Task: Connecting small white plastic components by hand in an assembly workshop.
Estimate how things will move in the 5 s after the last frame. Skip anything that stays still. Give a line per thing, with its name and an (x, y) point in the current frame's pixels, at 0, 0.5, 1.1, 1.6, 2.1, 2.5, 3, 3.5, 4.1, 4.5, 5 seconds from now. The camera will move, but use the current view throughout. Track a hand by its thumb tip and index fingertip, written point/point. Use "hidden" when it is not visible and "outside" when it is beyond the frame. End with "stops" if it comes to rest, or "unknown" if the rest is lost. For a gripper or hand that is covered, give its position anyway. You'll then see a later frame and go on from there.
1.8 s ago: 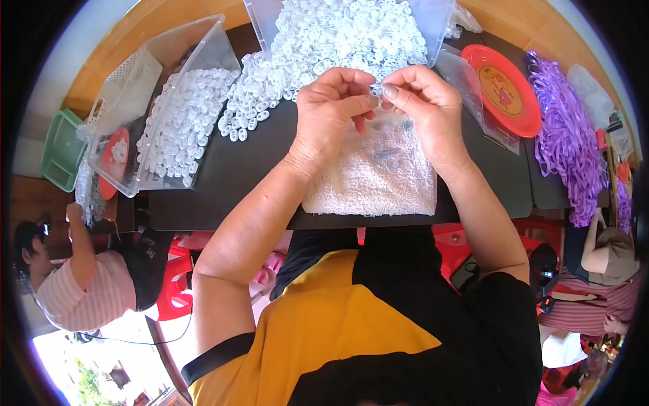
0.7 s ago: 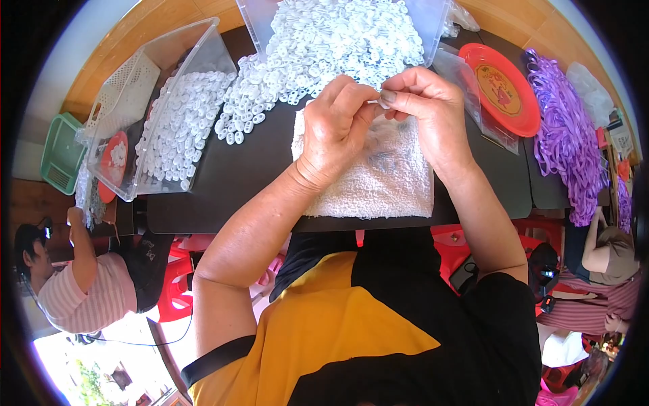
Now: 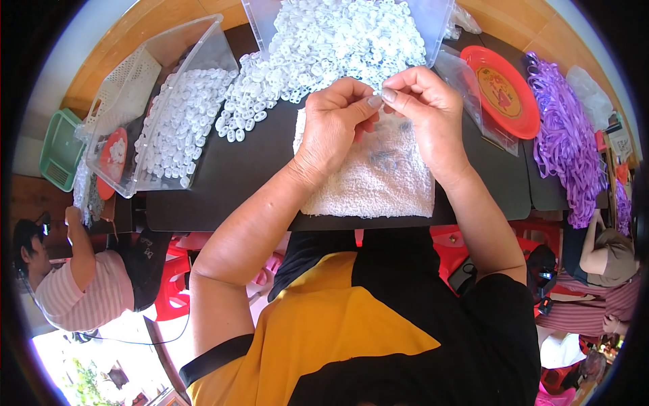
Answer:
small white plastic ring component: (378, 95) (379, 94) (375, 99) (375, 93) (376, 101) (352, 84) (353, 82) (335, 70) (340, 73) (349, 77) (367, 89)
white oval plastic cap: hidden hidden hidden hidden hidden hidden (377, 52) (364, 104) (359, 120) (378, 75) (379, 79)
left hand: (377, 98)/(376, 102) (370, 91)/(373, 98) (376, 99)/(375, 106) (370, 93)/(371, 100) (375, 101)/(372, 107) (354, 82)/(352, 87) (354, 81)/(352, 87) (334, 69)/(334, 74) (339, 72)/(337, 78) (350, 78)/(349, 83) (364, 87)/(363, 94)
right hand: (389, 94)/(388, 89) (390, 92)/(386, 87) (383, 97)/(382, 93) (387, 90)/(386, 88) (383, 100)/(383, 101) (389, 74)/(387, 71) (391, 57)/(379, 51) (367, 107)/(369, 101) (367, 118)/(369, 117) (380, 74)/(379, 75) (384, 77)/(378, 78)

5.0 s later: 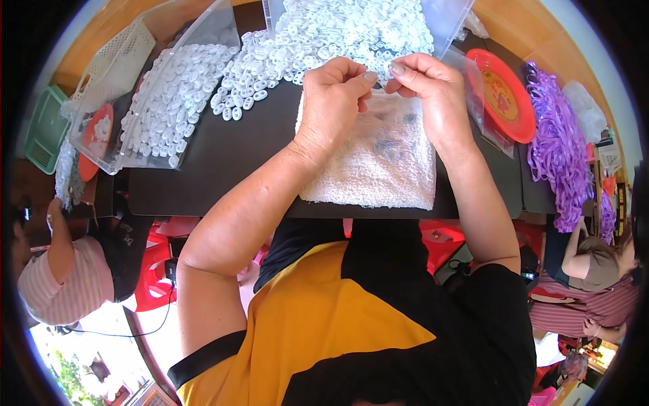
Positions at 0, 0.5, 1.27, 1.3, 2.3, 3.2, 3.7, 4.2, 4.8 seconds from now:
white oval plastic cap: (390, 69) (384, 75) (385, 74) (385, 74) (381, 81) (445, 109) stops
left hand: (374, 76)/(372, 82) (375, 77)/(371, 87) (377, 79)/(374, 89) (377, 78)/(373, 89) (377, 83)/(376, 90) (384, 86)/(385, 88) (386, 92)/(386, 94) (385, 95)/(386, 98) (395, 92)/(397, 88)
right hand: (396, 68)/(389, 68) (390, 71)/(384, 72) (390, 73)/(384, 80) (389, 73)/(383, 79) (386, 78)/(383, 86) (450, 109)/(456, 110) (451, 112)/(454, 112) (454, 116)/(455, 116) (445, 108)/(451, 109)

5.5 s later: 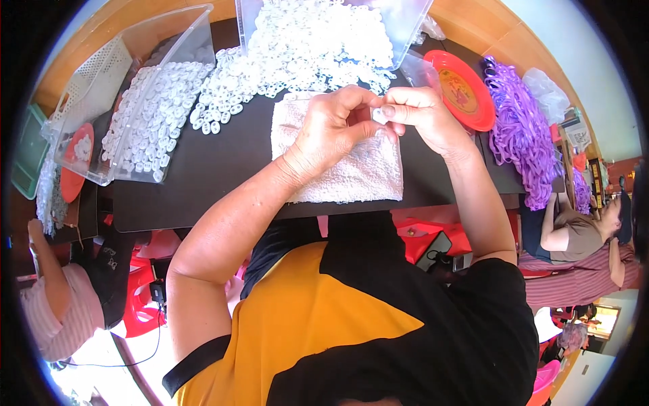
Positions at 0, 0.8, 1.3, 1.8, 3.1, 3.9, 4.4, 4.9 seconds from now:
white oval plastic cap: (380, 115) (368, 112) (358, 101) hidden hidden hidden hidden hidden
small white plastic ring component: hidden hidden hidden hidden hidden hidden (302, 87) (359, 94)
left hand: (376, 129)/(376, 111) (369, 124)/(364, 110) (365, 113)/(356, 97) (146, 16)/(146, 6) (316, 83)/(312, 83) (293, 89)/(297, 86) (299, 86)/(296, 84) (351, 94)/(351, 89)
right hand: (382, 110)/(385, 123) (371, 106)/(372, 118) (369, 80)/(360, 91) (415, 64)/(404, 73) (390, 75)/(387, 88) (380, 85)/(379, 95) (377, 85)/(378, 95) (369, 93)/(366, 93)

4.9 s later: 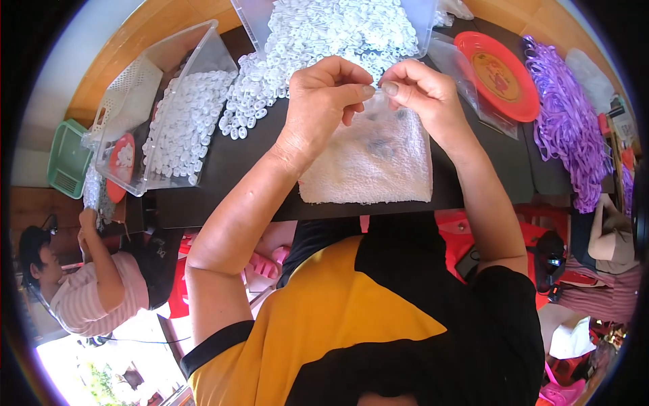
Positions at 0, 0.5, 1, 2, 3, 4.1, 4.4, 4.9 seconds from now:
small white plastic ring component: (376, 88) (351, 89) (369, 96) (375, 103) (371, 84) (364, 85) (364, 85) (358, 89)
tiny white plastic insert: hidden hidden hidden hidden (365, 121) (373, 79) (370, 81) (361, 88)
left hand: (367, 89)/(367, 84) (349, 89)/(347, 86) (366, 98)/(366, 94) (370, 96)/(374, 102) (362, 84)/(369, 87) (359, 84)/(362, 90) (360, 85)/(362, 91) (355, 89)/(356, 96)
right hand: (387, 87)/(385, 86) (399, 94)/(394, 92) (396, 97)/(390, 90) (405, 105)/(408, 103) (376, 117)/(377, 115) (375, 80)/(379, 77) (374, 84)/(378, 78) (366, 91)/(367, 85)

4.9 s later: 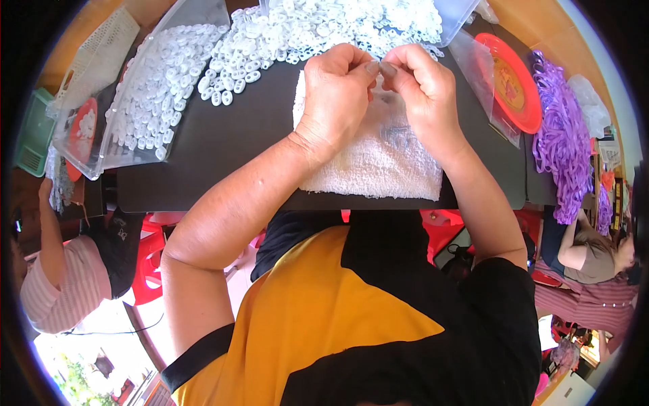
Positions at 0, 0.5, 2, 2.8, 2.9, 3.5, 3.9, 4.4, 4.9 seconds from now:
tiny white plastic insert: (382, 66) (393, 58) (388, 64) hidden hidden hidden hidden hidden hidden
white oval plastic cap: hidden hidden hidden hidden hidden (363, 14) (357, 14) (381, 15) (421, 116)
right hand: (388, 71)/(390, 65) (399, 62)/(397, 54) (397, 67)/(392, 60) (355, 23)/(357, 10) (354, 23)/(355, 11) (366, 16)/(362, 11) (356, 22)/(356, 13) (378, 20)/(380, 15) (429, 116)/(428, 112)

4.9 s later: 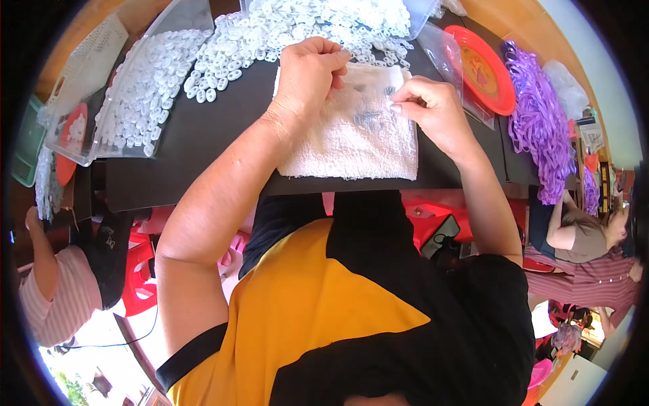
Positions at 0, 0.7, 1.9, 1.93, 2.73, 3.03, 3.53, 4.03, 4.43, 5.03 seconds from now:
small white plastic ring component: (350, 56) (352, 56) (355, 57) (356, 58) (356, 62) (356, 59) (355, 60) (366, 61) stops
white oval plastic cap: (392, 104) (394, 101) (392, 92) (391, 91) (390, 97) (400, 99) (389, 97) (387, 72) (379, 51) (378, 56)
left hand: (349, 54)/(348, 60) (352, 56)/(350, 61) (356, 55)/(353, 59) (356, 56)/(354, 60) (355, 62)/(352, 67) (356, 59)/(354, 65) (356, 60)/(353, 66) (363, 62)/(361, 67) stops
right hand: (400, 103)/(400, 99) (406, 102)/(406, 97) (408, 105)/(405, 101) (408, 105)/(404, 101) (400, 104)/(395, 101) (414, 103)/(408, 96) (400, 102)/(397, 96) (390, 72)/(393, 72) (383, 49)/(382, 55) (382, 53)/(382, 55)

